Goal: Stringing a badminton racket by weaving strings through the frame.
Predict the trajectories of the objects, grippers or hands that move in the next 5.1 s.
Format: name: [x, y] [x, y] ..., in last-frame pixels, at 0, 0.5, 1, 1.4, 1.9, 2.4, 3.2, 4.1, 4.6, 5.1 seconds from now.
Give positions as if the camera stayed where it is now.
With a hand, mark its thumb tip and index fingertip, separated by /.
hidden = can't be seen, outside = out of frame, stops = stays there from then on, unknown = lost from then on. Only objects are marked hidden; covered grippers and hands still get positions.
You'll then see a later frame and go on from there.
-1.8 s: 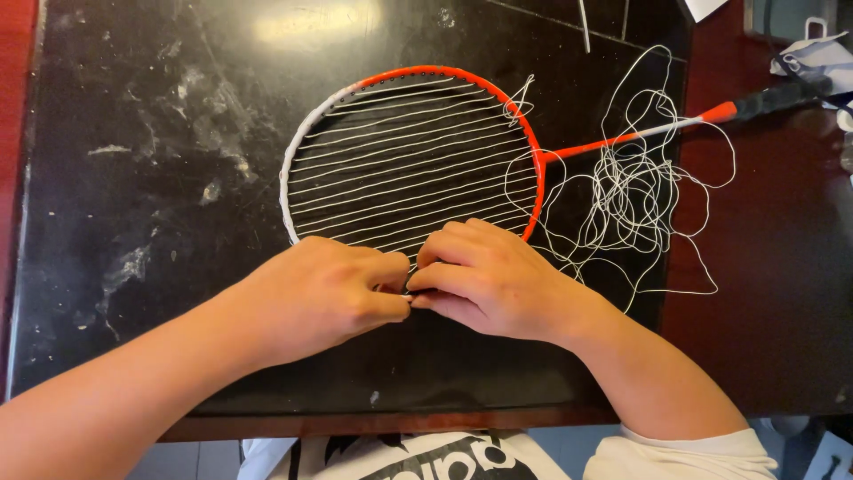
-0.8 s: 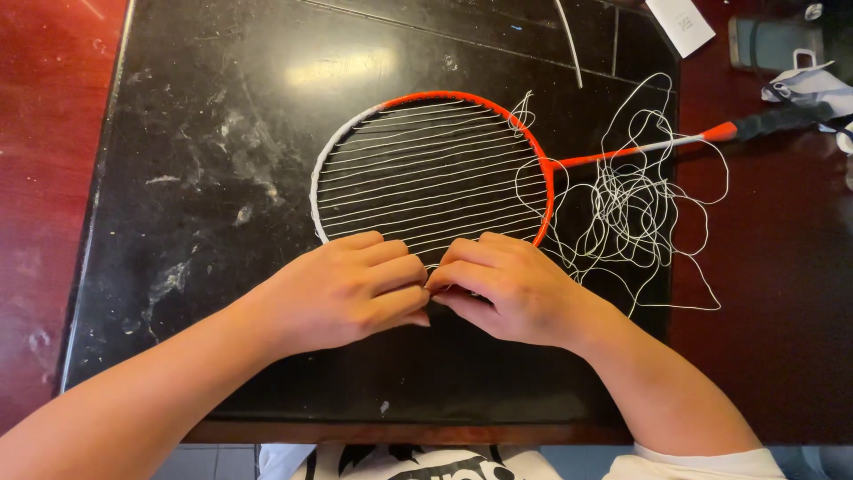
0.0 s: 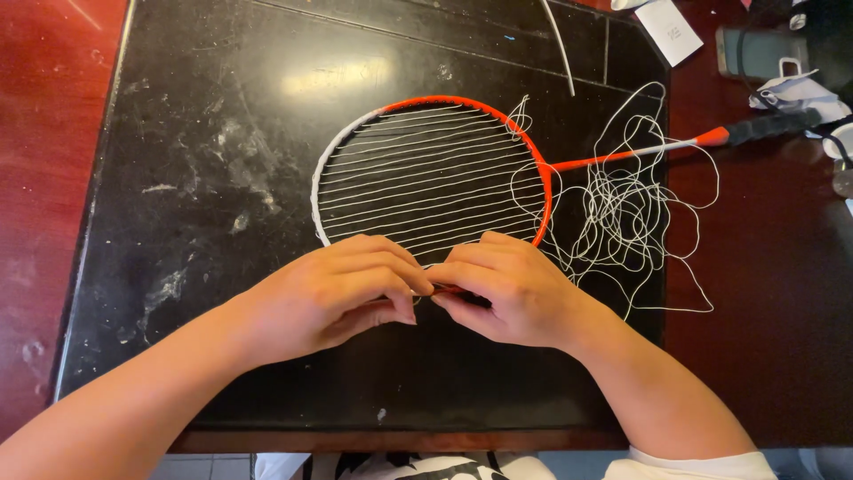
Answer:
orange and white badminton racket: [546, 169] [549, 156] stops
tangled white racket string: [620, 216] [618, 212] [626, 215] [619, 213] [617, 215] [625, 230] [613, 233] [595, 237] [585, 239] [581, 238]
left hand: [402, 326]/[400, 313] [368, 279]/[360, 272] [152, 195]/[133, 174] [420, 330]/[386, 305] [419, 292]/[388, 294] [249, 321]/[211, 297] [387, 294]/[410, 279] unknown
right hand: [440, 304]/[430, 283] [435, 282]/[431, 261] [438, 272]/[442, 249] [434, 273]/[439, 250] [434, 275]/[439, 252] [433, 274]/[440, 251] [432, 271]/[439, 250] [433, 272]/[436, 242] stops

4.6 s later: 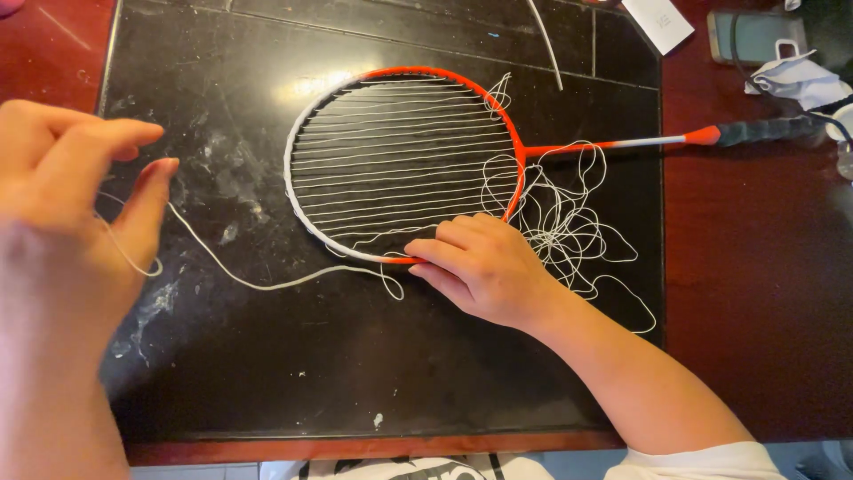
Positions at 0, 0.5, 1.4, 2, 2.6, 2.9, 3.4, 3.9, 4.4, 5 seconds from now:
orange and white badminton racket: [521, 152] [520, 153] [512, 153] [513, 154] [512, 154] [508, 154] [506, 161] [511, 162] stops
tangled white racket string: [560, 235] [555, 236] [584, 302] [595, 331] [581, 298] [571, 290] [562, 285] [557, 282] [551, 281] [546, 284]
left hand: [169, 177]/[145, 145] [361, 298]/[383, 277] [365, 269]/[360, 260] [361, 265]/[360, 250] [356, 254]/[351, 248] [333, 240]/[333, 245] [311, 262]/[308, 269] [150, 221]/[156, 227] [111, 200]/[113, 190] [362, 299]/[326, 283]
right hand: [415, 273]/[415, 250] [417, 273]/[415, 251] [531, 260]/[530, 255] [506, 297]/[522, 291] [464, 279]/[480, 271] [470, 280]/[489, 275] [474, 285]/[505, 291] [491, 290]/[514, 297] [486, 291]/[509, 293] [476, 281]/[491, 274]

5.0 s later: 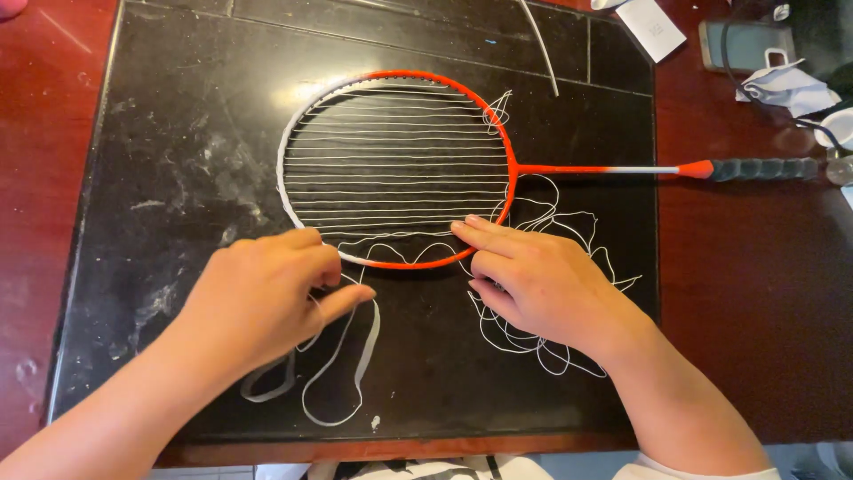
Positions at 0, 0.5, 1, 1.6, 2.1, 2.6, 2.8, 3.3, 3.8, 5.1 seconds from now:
tangled white racket string: [549, 287] [547, 284] [535, 284] [520, 278] [665, 218] [748, 241] [692, 246] [611, 232] [611, 232] [626, 244]
left hand: [363, 299]/[328, 282] [345, 305]/[333, 297] [267, 297]/[247, 289] [393, 273]/[389, 262] [392, 270]/[382, 262] [393, 267]/[384, 258] [388, 266]/[379, 257] [374, 248]/[377, 228] [369, 262]/[379, 242] [372, 278]/[388, 259]
right hand: [478, 281]/[492, 275] [468, 267]/[487, 262] [469, 301]/[485, 265] [517, 285]/[516, 267] [756, 152]/[768, 150] [841, 198]/outside [757, 198]/[822, 141] [523, 272]/[499, 261] [464, 266]/[465, 247] [473, 257]/[483, 248]

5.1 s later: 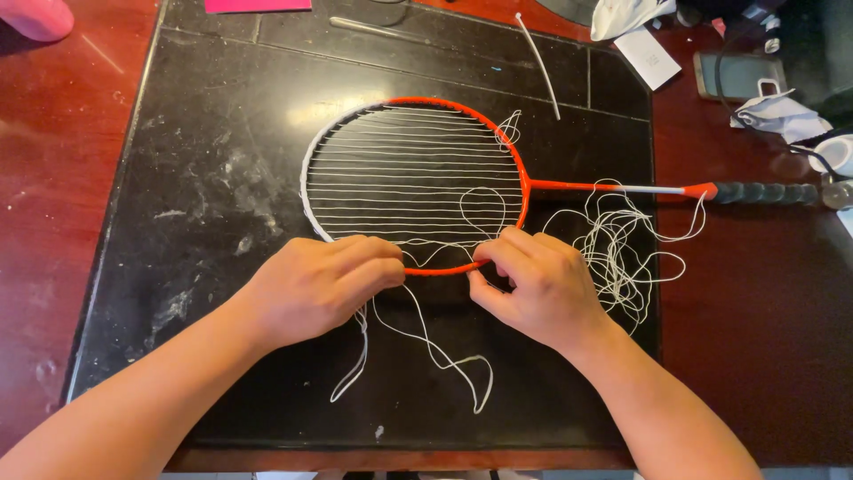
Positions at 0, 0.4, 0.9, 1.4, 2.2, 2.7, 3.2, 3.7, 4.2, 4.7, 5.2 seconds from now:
orange and white badminton racket: [526, 184] [534, 182] [537, 177] [540, 177] [538, 183] [540, 181] [542, 183] [547, 184] stops
tangled white racket string: [617, 256] [627, 247] [627, 243] [632, 240] [639, 239] [628, 235] [627, 247] [634, 248] [611, 293] [602, 293] [578, 296]
left hand: [377, 289]/[394, 271] [300, 248]/[294, 227] [369, 300]/[393, 279] [368, 274]/[361, 262] [352, 277]/[362, 274] [381, 276]/[379, 251] [378, 286]/[365, 266] [326, 280]/[307, 280] [185, 172]/[150, 151] [408, 303]/[374, 287] [390, 286]/[369, 284]
right hand: [475, 271]/[486, 262] [480, 269]/[488, 259] [485, 261]/[491, 254] [487, 263]/[493, 251] [484, 277]/[496, 262] [508, 292]/[522, 275] [487, 277]/[503, 263] [482, 279]/[505, 265] [488, 282]/[508, 263] [493, 287]/[510, 264] [565, 305]/[564, 267]

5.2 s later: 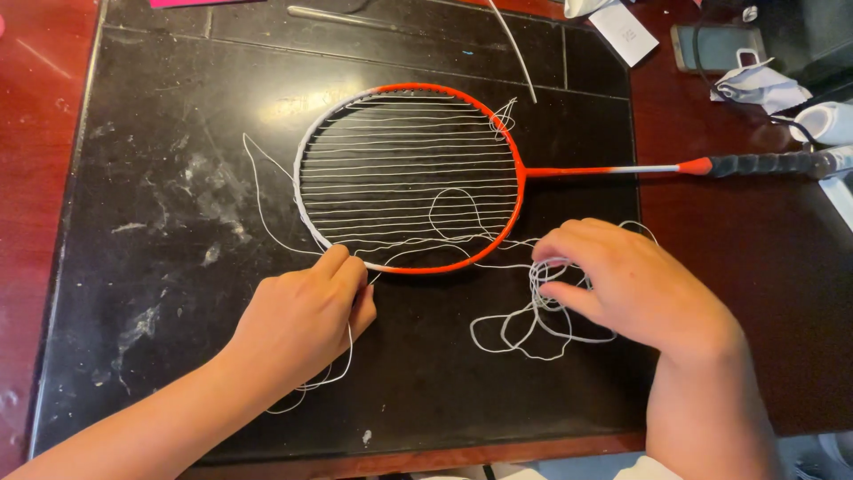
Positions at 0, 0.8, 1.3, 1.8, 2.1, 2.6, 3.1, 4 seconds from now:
tangled white racket string: [553, 287] [588, 219] [701, 240] [675, 264] [679, 247] [658, 274] [650, 280] [584, 245]
left hand: [368, 289]/[345, 289] [358, 299]/[334, 298] [356, 303]/[337, 295] [354, 305]/[336, 300] [357, 305]/[336, 300] [360, 313]/[342, 304] [324, 334]/[316, 325] [149, 257]/[128, 249]
right hand: [545, 294]/[542, 257] [756, 133]/[742, 140] unknown

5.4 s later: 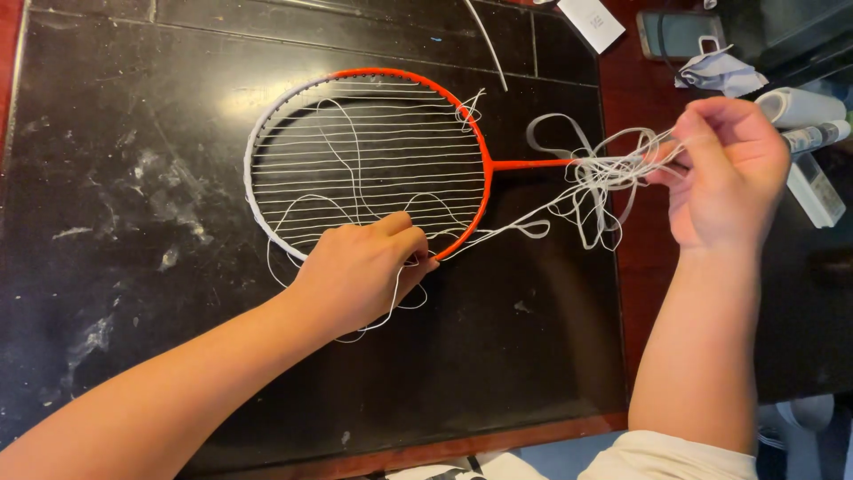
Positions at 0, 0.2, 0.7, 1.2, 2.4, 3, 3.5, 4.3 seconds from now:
tangled white racket string: [600, 176] [592, 187] [491, 221] [460, 236] [449, 240] [447, 237] stops
left hand: [429, 269]/[412, 260] [426, 272]/[413, 261] [450, 269]/[446, 232] [448, 261]/[438, 248] [453, 291]/[449, 268] [445, 281]/[439, 261] [438, 276]/[432, 263] [433, 263]/[425, 253]
right hand: [674, 124]/[683, 117] [658, 124]/[671, 115] [543, 177]/[542, 162] [519, 233]/[486, 210] [479, 281]/[483, 174] [469, 280]/[475, 195] [476, 259]/[499, 209] [475, 255]/[478, 249]

